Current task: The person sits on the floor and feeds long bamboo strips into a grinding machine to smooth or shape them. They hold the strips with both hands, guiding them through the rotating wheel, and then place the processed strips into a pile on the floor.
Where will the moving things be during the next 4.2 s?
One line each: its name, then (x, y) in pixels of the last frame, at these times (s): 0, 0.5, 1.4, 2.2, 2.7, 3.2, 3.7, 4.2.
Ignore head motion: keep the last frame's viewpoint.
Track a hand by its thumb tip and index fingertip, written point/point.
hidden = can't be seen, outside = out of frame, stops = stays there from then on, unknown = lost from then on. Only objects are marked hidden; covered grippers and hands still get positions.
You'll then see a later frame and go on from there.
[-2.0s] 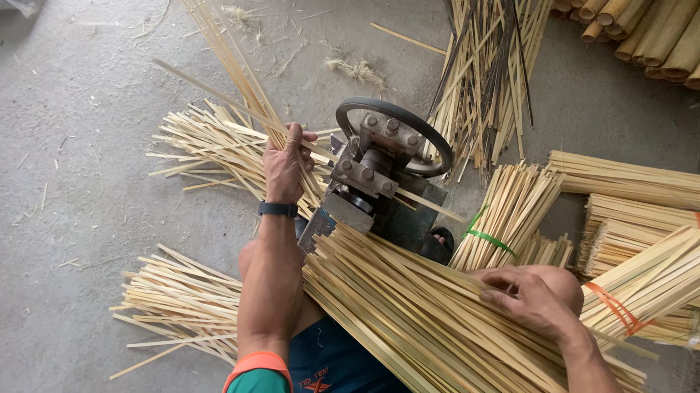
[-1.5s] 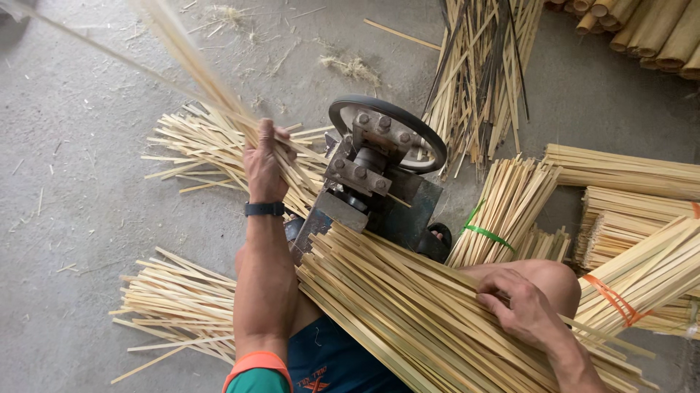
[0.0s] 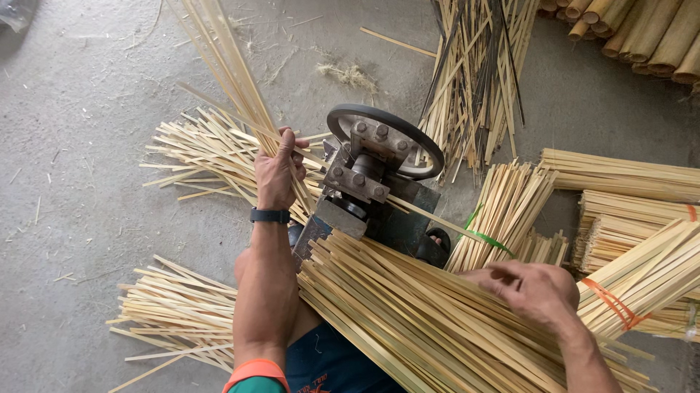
bunch of thin bamboo strips: (245, 96) (217, 99) (227, 97) (238, 89) (209, 96) (216, 98) (237, 97) (223, 95)
thin bamboo strip: (328, 168) (157, 99) hidden hidden hidden hidden hidden hidden
thin bamboo strip: hidden hidden (527, 266) (286, 142) (162, 91) hidden hidden hidden
thin bamboo strip: hidden hidden hidden hidden (517, 304) (538, 270) (447, 228) (184, 99)
left hand: (286, 132)/(289, 131) (259, 129)/(267, 129) (279, 135)/(276, 130) (281, 130)/(282, 128) (253, 126)/(259, 126) (265, 130)/(270, 129) (291, 138)/(286, 128) (272, 130)/(273, 125)
right hand: (486, 284)/(488, 269) (481, 319)/(481, 301) (511, 262)/(508, 260) (476, 281)/(471, 274) (487, 295)/(481, 295) (528, 273)/(526, 262) (493, 259)/(488, 245) (497, 299)/(493, 300)

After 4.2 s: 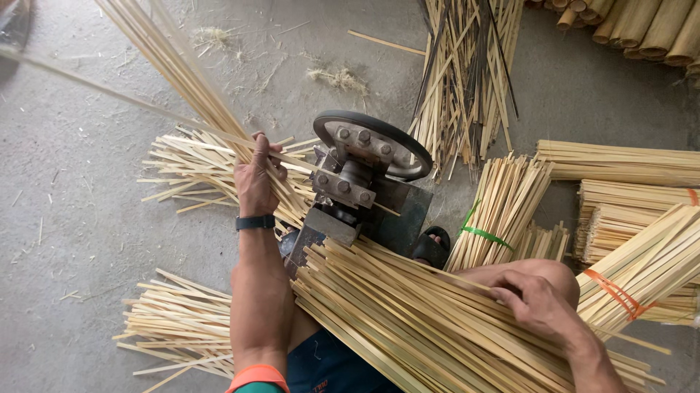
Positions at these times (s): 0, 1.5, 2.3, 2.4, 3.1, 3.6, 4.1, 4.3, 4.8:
bunch of thin bamboo strips: (208, 107) (219, 104) (215, 101) (218, 101) (213, 99) (208, 106) (185, 117) (204, 117) (206, 104)
thin bamboo strip: (525, 301) (525, 255) (531, 257) (531, 256) (416, 214) (183, 117) hidden hidden hidden
thin bamboo strip: hidden hidden hidden hidden hidden (535, 303) (535, 264) (531, 257) (378, 202)
left hand: (259, 138)/(261, 134) (273, 144)/(264, 132) (274, 145)/(262, 134) (274, 146)/(264, 133) (269, 146)/(264, 137) (258, 143)/(259, 136) (246, 146)/(239, 137) (266, 150)/(253, 140) (266, 146)/(260, 136)
right hand: (497, 295)/(493, 296) (518, 254)/(523, 260) (520, 259)/(527, 266) (517, 256)/(536, 275) (475, 243)/(483, 248) (495, 298)/(495, 291) (536, 275)/(534, 260) (536, 267)/(536, 254) (495, 272)/(497, 266)

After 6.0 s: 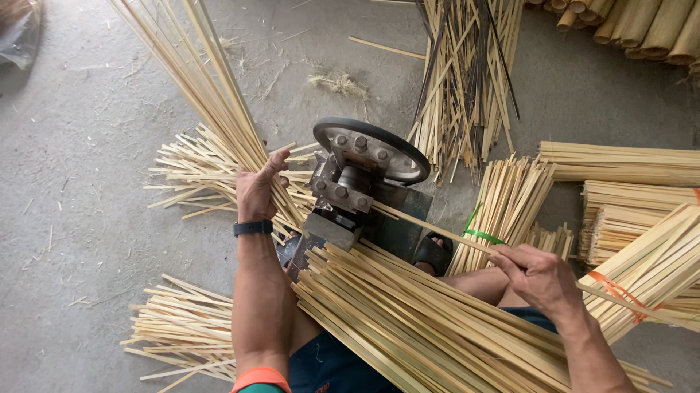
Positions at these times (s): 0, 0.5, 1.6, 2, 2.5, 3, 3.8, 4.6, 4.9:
bunch of thin bamboo strips: (224, 115) (221, 111) (219, 116) (222, 118) (201, 119) (200, 119) (214, 118) (188, 126) (216, 118)
thin bamboo strip: (498, 254) (336, 190) hidden hidden hidden hidden hidden hidden hidden
thin bamboo strip: hidden hidden (523, 269) (387, 208) (162, 114) hidden hidden hidden hidden
thin bamboo strip: hidden hidden hidden hidden (526, 278) (501, 256) (302, 171) hidden hidden
thin bamboo strip: hidden hidden hidden hidden hidden hidden hidden (540, 268) (466, 242)
left hand: (278, 155)/(265, 142) (272, 150)/(270, 146) (278, 155)/(266, 143) (277, 155)/(268, 145) (254, 147)/(257, 140) (267, 150)/(251, 142) (268, 150)/(265, 142) (244, 148)/(251, 151) (272, 155)/(261, 145)
right hand: (495, 262)/(493, 254) (479, 266)/(480, 254) (497, 264)/(498, 268) (491, 263)/(494, 249) (519, 284)/(513, 273) (482, 254)/(482, 258) (472, 283)/(478, 281) (543, 273)/(539, 274) (498, 261)/(495, 256)

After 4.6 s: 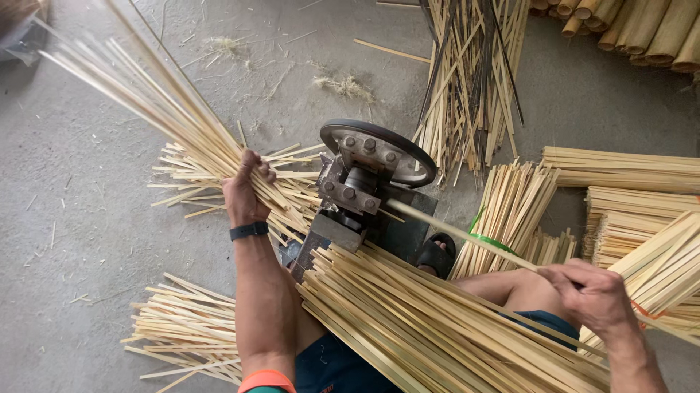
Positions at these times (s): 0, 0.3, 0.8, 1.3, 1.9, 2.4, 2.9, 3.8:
bunch of thin bamboo strips: (191, 129) (219, 121) (215, 124) (190, 135) (220, 122) (184, 132) (215, 122) (196, 124)
thin bamboo strip: (541, 271) (467, 244) (204, 128) hidden hidden hidden hidden hidden
thin bamboo strip: hidden hidden hidden (531, 270) (288, 165) hidden hidden hidden
thin bamboo strip: hidden hidden hidden hidden hidden (541, 278) (524, 272) hidden
left hand: (247, 151)/(253, 154) (274, 157)/(264, 148) (266, 152)/(265, 148) (239, 153)/(247, 157) (278, 154)/(283, 156) (241, 153)/(251, 158) (269, 159)/(260, 146) (252, 151)/(259, 151)
right hand: (545, 276)/(541, 277) (499, 264)/(496, 259) (486, 309)/(482, 309) (539, 283)/(536, 272) (480, 316)/(476, 304) (543, 286)/(537, 272) (506, 274)/(503, 263) (487, 311)/(481, 293)

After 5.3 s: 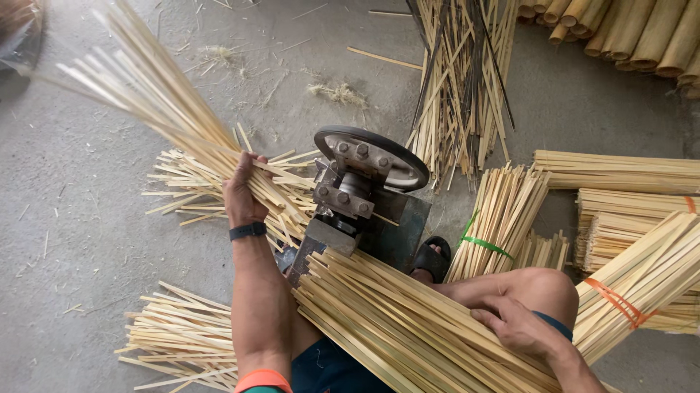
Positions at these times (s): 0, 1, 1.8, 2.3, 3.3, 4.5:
bunch of thin bamboo strips: (191, 129) (214, 128) (188, 132) (207, 132) (183, 132) (223, 119)
thin bamboo strip: hidden (469, 249) (149, 133) hidden hidden hidden
thin bamboo strip: hidden hidden (538, 280) (483, 253) (152, 130) hidden
left hand: (244, 155)/(252, 156) (267, 161)/(264, 154) (239, 157)/(245, 157) (260, 162)/(258, 156) (239, 156)/(239, 155) (277, 161)/(270, 156)
right hand: (475, 314)/(472, 309) (492, 266)/(488, 261) (511, 278)/(506, 270) (483, 263)/(475, 252) (480, 327)/(476, 314) (477, 274)/(476, 263)

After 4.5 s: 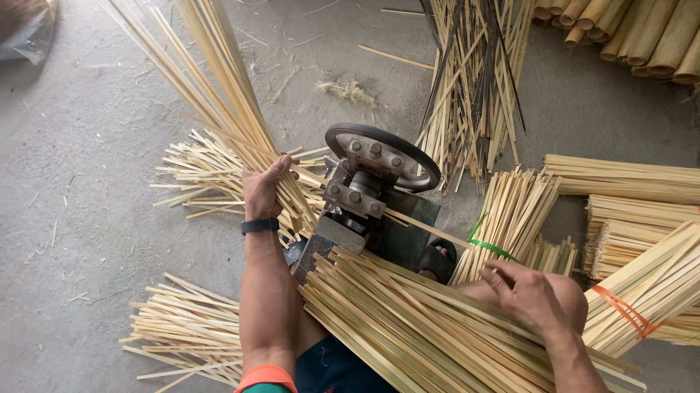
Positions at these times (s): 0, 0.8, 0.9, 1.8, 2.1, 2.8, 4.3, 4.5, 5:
bunch of thin bamboo strips: (233, 115) (77, 201) (71, 231) hidden hidden hidden hidden hidden hidden
thin bamboo strip: hidden hidden hidden (530, 277) (503, 264) (175, 114) (193, 121) (231, 116) (235, 118)
thin bamboo strip: hidden hidden hidden hidden hidden hidden (533, 281) (453, 240) (176, 111)
left hand: (286, 158)/(278, 152) (175, 203)/(141, 208) (171, 245)/(139, 251) (222, 223)/(184, 228) (276, 161)/(267, 152) (263, 150)/(272, 143) (236, 153)/(255, 150) (257, 150)/(274, 149) (263, 146)/(279, 147)
right hand: (483, 277)/(481, 265) (457, 294)/(458, 289) (457, 294)/(458, 290) (528, 282)/(527, 270) (474, 262)/(473, 251) (514, 300)/(510, 292) (524, 279)/(524, 276) (507, 269)/(506, 259) (484, 321)/(487, 324)

